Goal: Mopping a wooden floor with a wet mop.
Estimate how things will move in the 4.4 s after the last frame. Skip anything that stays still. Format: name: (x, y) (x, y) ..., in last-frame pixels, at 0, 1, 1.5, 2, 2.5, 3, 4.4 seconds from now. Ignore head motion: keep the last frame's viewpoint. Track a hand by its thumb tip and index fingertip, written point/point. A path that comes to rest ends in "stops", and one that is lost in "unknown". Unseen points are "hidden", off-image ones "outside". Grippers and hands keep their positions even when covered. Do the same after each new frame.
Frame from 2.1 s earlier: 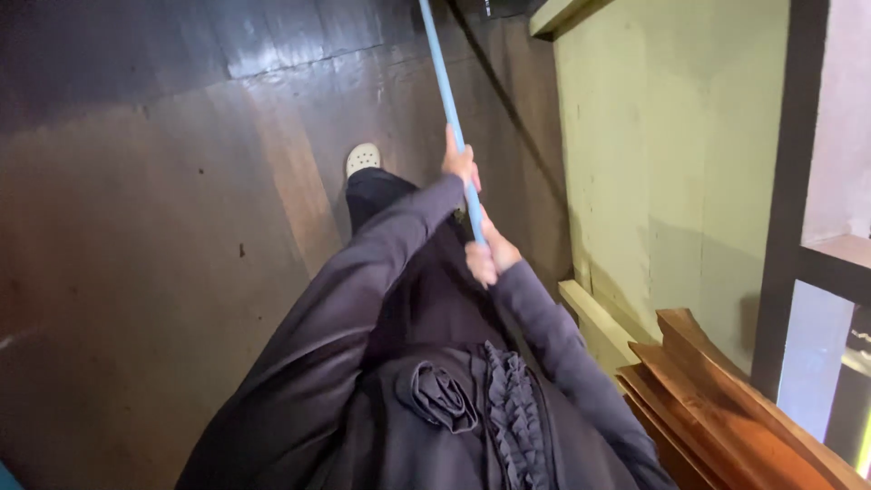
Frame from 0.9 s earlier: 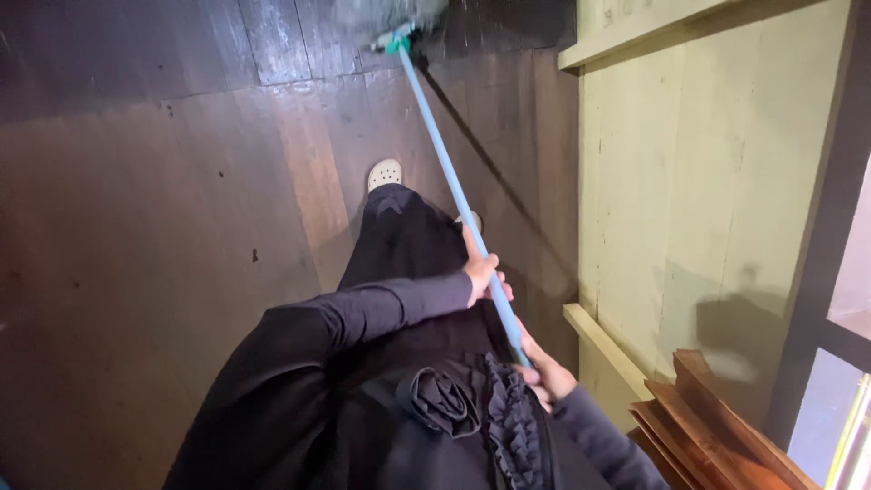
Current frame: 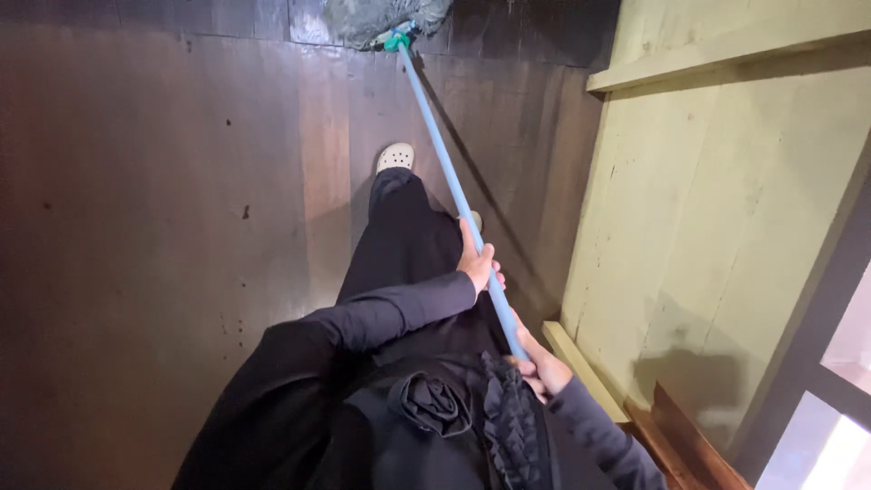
string mop with light blue handle: (446, 166) (383, 59) (355, 35) (331, 39) (355, 112) (332, 127) (316, 51)
left hand: (491, 251)/(463, 224) (421, 127)/(407, 115) (401, 117)/(378, 93) (374, 112)/(350, 93) (403, 184)/(375, 163) (370, 187)/(344, 165) (352, 139)/(330, 113)
right hand: (524, 332)/(510, 313) (451, 214)/(447, 192) (415, 196)/(413, 171) (393, 192)/(393, 175) (425, 269)/(423, 248) (386, 271)/(387, 251) (368, 237)/(356, 264)

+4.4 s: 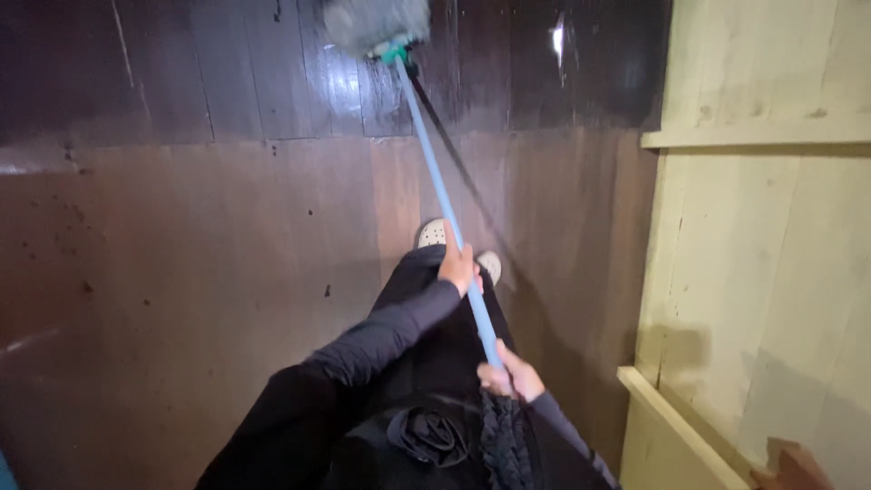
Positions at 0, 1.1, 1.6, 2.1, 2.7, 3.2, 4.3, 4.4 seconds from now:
string mop with light blue handle: (437, 180) (490, 82) (506, 126) (497, 128) (545, 258) (571, 245) (611, 255) (616, 229)
left hand: (469, 248)/(443, 224) (504, 157)/(486, 125) (530, 210)/(503, 180) (499, 171)/(482, 142) (555, 336)/(536, 297) (575, 309)/(555, 275) (606, 326)/(589, 288) (605, 289)/(592, 254)
right hand: (501, 341)/(496, 369) (547, 234)/(540, 236) (557, 304)/(546, 282) (516, 249)/(513, 281) (582, 442)/(567, 412) (597, 411)/(582, 385) (621, 415)/(610, 392) (618, 372)/(610, 353)

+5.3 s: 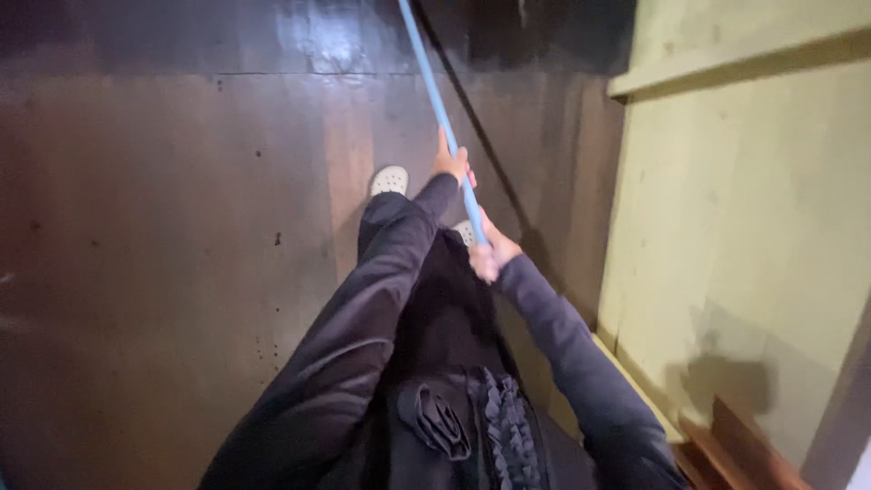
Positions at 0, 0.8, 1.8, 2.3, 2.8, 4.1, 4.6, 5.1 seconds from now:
string mop with light blue handle: (430, 84) (333, 69) outside outside (76, 42) outside outside outside
left hand: (463, 151)/(439, 126) (390, 140)/(364, 121) outside (177, 60)/(193, 53) (61, 187)/(86, 165) outside outside outside
right hand: (486, 219)/(475, 211) (409, 204)/(401, 216) outside (169, 40)/outside (92, 150)/(112, 148) outside outside outside

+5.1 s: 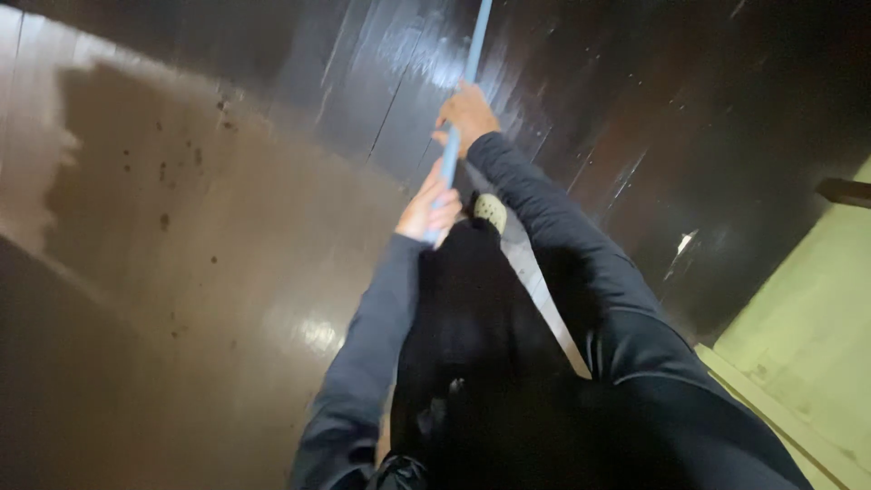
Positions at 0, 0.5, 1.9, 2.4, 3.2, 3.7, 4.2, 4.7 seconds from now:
string mop with light blue handle: (472, 65) (356, 266) (204, 245) (234, 151) (251, 141) (264, 109) (243, 212) (273, 179)
left hand: (441, 181)/(443, 154) (302, 434)/(316, 394) (104, 410)/(136, 377) (176, 311)/(197, 269) (178, 319)/(184, 292) (218, 227)/(245, 204) (156, 372)/(184, 340) (216, 310)/(231, 285)
right hand: (438, 137)/(443, 126) (314, 357)/(335, 354) (162, 311)/(178, 305) (201, 234)/(219, 237) (188, 260)/(214, 249) (291, 158)/(270, 157) (241, 277)/(254, 264) (279, 223)/(292, 207)

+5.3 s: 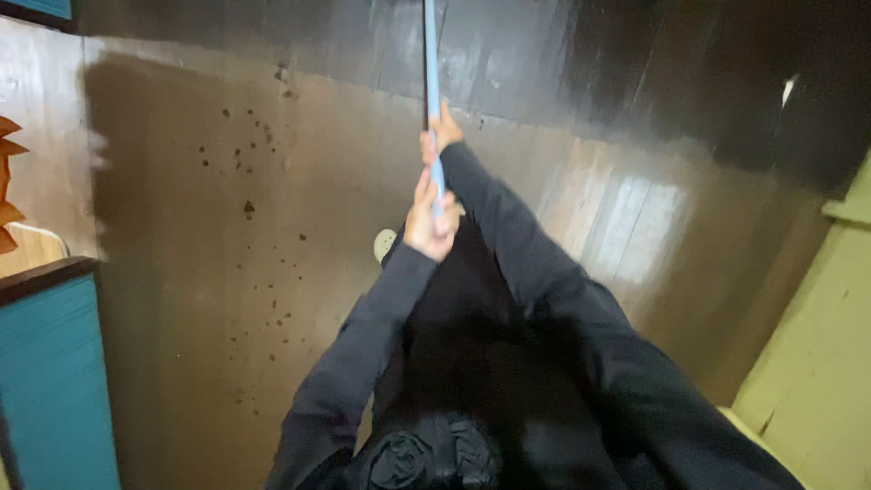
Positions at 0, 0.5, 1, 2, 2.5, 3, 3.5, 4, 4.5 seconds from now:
string mop with light blue handle: (431, 57) (372, 201) (375, 129) (349, 202) (351, 200) (364, 189) (400, 185) (418, 150) (441, 196)
left hand: (432, 185)/(429, 168) (333, 351)/(342, 321) (353, 253)/(359, 227) (297, 361)/(310, 331) (299, 359)/(309, 328) (310, 348)/(320, 318) (344, 344)/(351, 318) (362, 302)/(366, 276) (370, 372)/(375, 349)
right hand: (433, 117)/(444, 98) (368, 261)/(381, 243) (386, 167)/(393, 152) (361, 256)/(343, 278) (342, 267)/(335, 276) (348, 252)/(342, 262) (373, 256)/(369, 264) (417, 174)/(400, 161) (376, 287)/(401, 291)

